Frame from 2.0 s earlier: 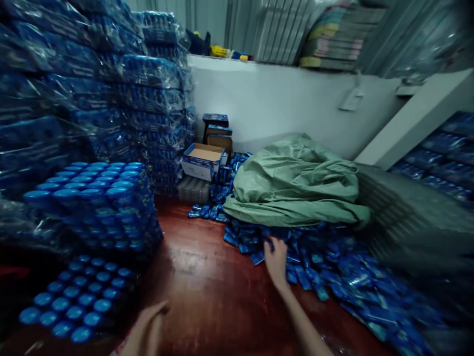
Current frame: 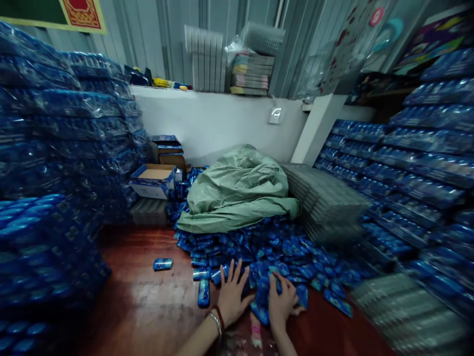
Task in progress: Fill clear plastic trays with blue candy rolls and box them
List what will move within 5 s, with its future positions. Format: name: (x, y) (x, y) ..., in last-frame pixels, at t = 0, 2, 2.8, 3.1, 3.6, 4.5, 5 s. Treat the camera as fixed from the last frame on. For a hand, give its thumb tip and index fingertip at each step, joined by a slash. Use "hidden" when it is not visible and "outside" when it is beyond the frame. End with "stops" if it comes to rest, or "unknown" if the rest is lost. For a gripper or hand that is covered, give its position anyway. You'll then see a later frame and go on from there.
shallow blue cardboard box: (155, 174) (162, 214) (163, 323) (168, 303) (180, 329) (174, 335) (144, 294)
clear plastic tray: outside outside outside outside (257, 350) (247, 346) (254, 348)
left hand: (253, 296)/(250, 267) (162, 238)/(158, 242) (133, 324)/(130, 307) (134, 303)/(135, 306) (147, 346)/(141, 347) (141, 333)/(144, 318) (115, 300)/(114, 288)

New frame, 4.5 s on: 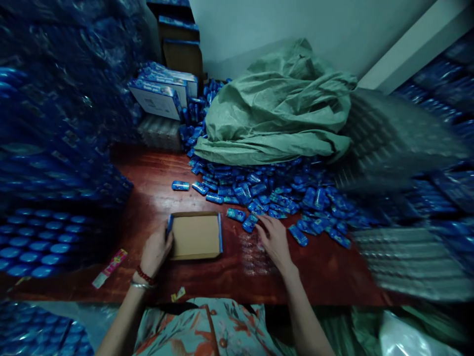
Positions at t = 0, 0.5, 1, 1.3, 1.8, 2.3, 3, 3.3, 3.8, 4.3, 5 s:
shallow blue cardboard box: (196, 235) (167, 207) (151, 155) (154, 168) stops
clear plastic tray: (259, 253) (266, 256) (256, 260) (223, 252) (215, 259) stops
blue candy roll: hidden hidden hidden hidden (200, 188) (201, 206) (204, 198) (205, 230) (211, 243) (209, 243) (207, 244)
blue candy roll: hidden hidden hidden hidden hidden hidden (229, 208) (239, 229) (248, 256) (232, 248) (221, 249)
left hand: (170, 232)/(170, 223) (143, 209)/(140, 200) (136, 158)/(130, 157) (152, 168)/(148, 160) (192, 182)/(191, 174) (198, 207)/(198, 199) (211, 200)/(211, 190) (204, 233)/(205, 221) (209, 247)/(208, 238) (208, 248)/(205, 238) (206, 253)/(204, 242)
right hand: (258, 225)/(256, 216) (250, 265)/(254, 244) (238, 266)/(241, 247) (209, 256)/(208, 238) (240, 226)/(239, 214) (256, 221)/(249, 217) (228, 212)/(226, 198) (242, 233)/(237, 222) (239, 259)/(237, 251) (238, 254)/(234, 251) (238, 259)/(233, 255)

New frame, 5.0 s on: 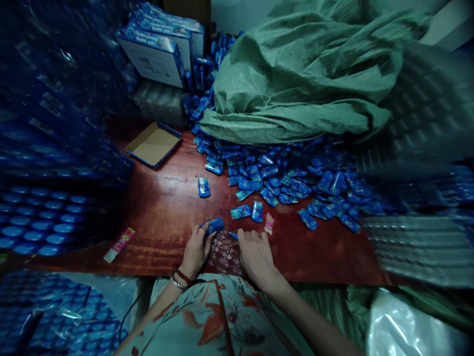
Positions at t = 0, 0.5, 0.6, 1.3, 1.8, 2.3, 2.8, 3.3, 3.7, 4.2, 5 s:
blue candy roll: (233, 235) (228, 226) (229, 226) (234, 224) stops
blue candy roll: (204, 187) (204, 187) (204, 187) (204, 187) (203, 185) (201, 235) (208, 226) (211, 224) (213, 223) stops
blue candy roll: (241, 212) (241, 212) (241, 212) (241, 212) (243, 210) (240, 236) (224, 226) (225, 223) (227, 223) stops
blue candy roll: hidden hidden hidden hidden hidden hidden hidden hidden hidden (237, 185) (204, 230)
blue candy roll: (257, 212) (257, 212) (257, 212) (257, 212) (257, 212) (257, 212) (257, 212) (257, 212) (267, 226) (250, 238) (227, 233)
left hand: (213, 234)/(211, 224) (204, 221)/(203, 209) (208, 219)/(208, 208) (215, 226)/(224, 216) (206, 192)/(208, 181) (191, 245)/(198, 230) (201, 236)/(211, 227) (205, 226)/(212, 214) (250, 199)/(237, 196) (230, 188)/(237, 183) (202, 235)/(205, 227)
right hand: (245, 241)/(240, 237) (234, 225)/(228, 220) (235, 225)/(229, 219) (230, 224)/(227, 219) (242, 213)/(247, 208) (247, 243)/(241, 231) (234, 235)/(223, 229) (226, 230)/(221, 216) (261, 223)/(270, 221) (247, 235)/(241, 225) (231, 237)/(225, 223)

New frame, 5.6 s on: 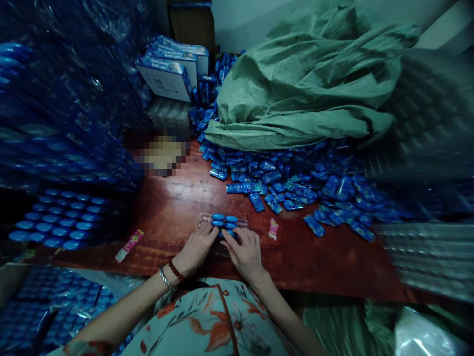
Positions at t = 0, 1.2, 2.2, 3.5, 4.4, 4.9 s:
blue candy roll: (229, 233) (240, 226) stops
blue candy roll: (236, 188) (246, 182) (210, 238) (226, 228) stops
blue candy roll: (256, 202) (270, 232) (233, 243) (238, 231) stops
blue candy roll: hidden hidden (231, 189) (231, 189) (218, 244) (221, 239)
left hand: (211, 237)/(220, 232) (245, 187)/(244, 181) (206, 243)/(211, 232) (220, 201)/(224, 194) (209, 249)/(217, 242) (219, 247)/(231, 239)
right hand: (227, 241)/(223, 231) (269, 235)/(273, 231) (244, 250)/(234, 244) (251, 206)/(246, 202) (246, 252)/(237, 244) (236, 246)/(229, 239)

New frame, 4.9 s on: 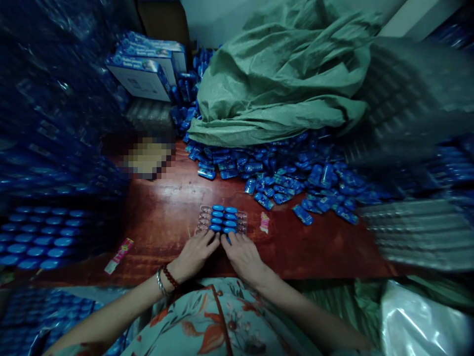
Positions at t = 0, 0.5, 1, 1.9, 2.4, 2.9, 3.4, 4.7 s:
blue candy roll: (207, 173) (207, 173) (174, 226) (207, 242) (205, 250) (198, 249) (205, 245) hidden
blue candy roll: (264, 201) (262, 199) (256, 247) (238, 247) (237, 250) (232, 248) (228, 251) hidden
left hand: (211, 247)/(223, 238) (212, 178)/(212, 171) (171, 232)/(180, 219) (201, 246)/(206, 241) (195, 258)/(200, 251) (194, 251)/(186, 239) (194, 254)/(207, 248) (248, 191)/(253, 186)
right hand: (228, 244)/(221, 238) (261, 199)/(263, 194) (257, 249)/(259, 242) (243, 247)/(244, 242) (239, 254)/(241, 247) (237, 250)/(240, 240) (241, 264)/(229, 255) (258, 194)/(259, 185)

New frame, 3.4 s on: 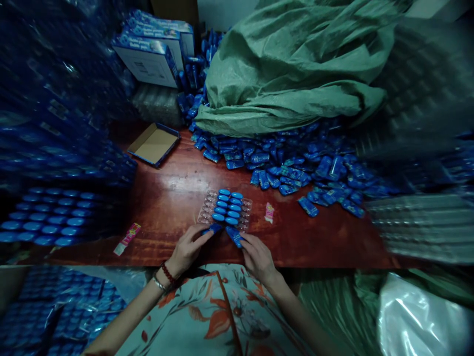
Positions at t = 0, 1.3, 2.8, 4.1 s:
blue candy roll: (234, 236) hidden (236, 222) (236, 222)
blue candy roll: hidden (264, 175) (199, 184) (211, 182)
left hand: (201, 239)/(214, 233) (255, 180)/(260, 175) (200, 183)/(199, 180) (207, 185)/(212, 184)
right hand: (245, 249)/(235, 241) (264, 183)/(266, 174) (266, 199)/(255, 188) (248, 188)/(240, 186)

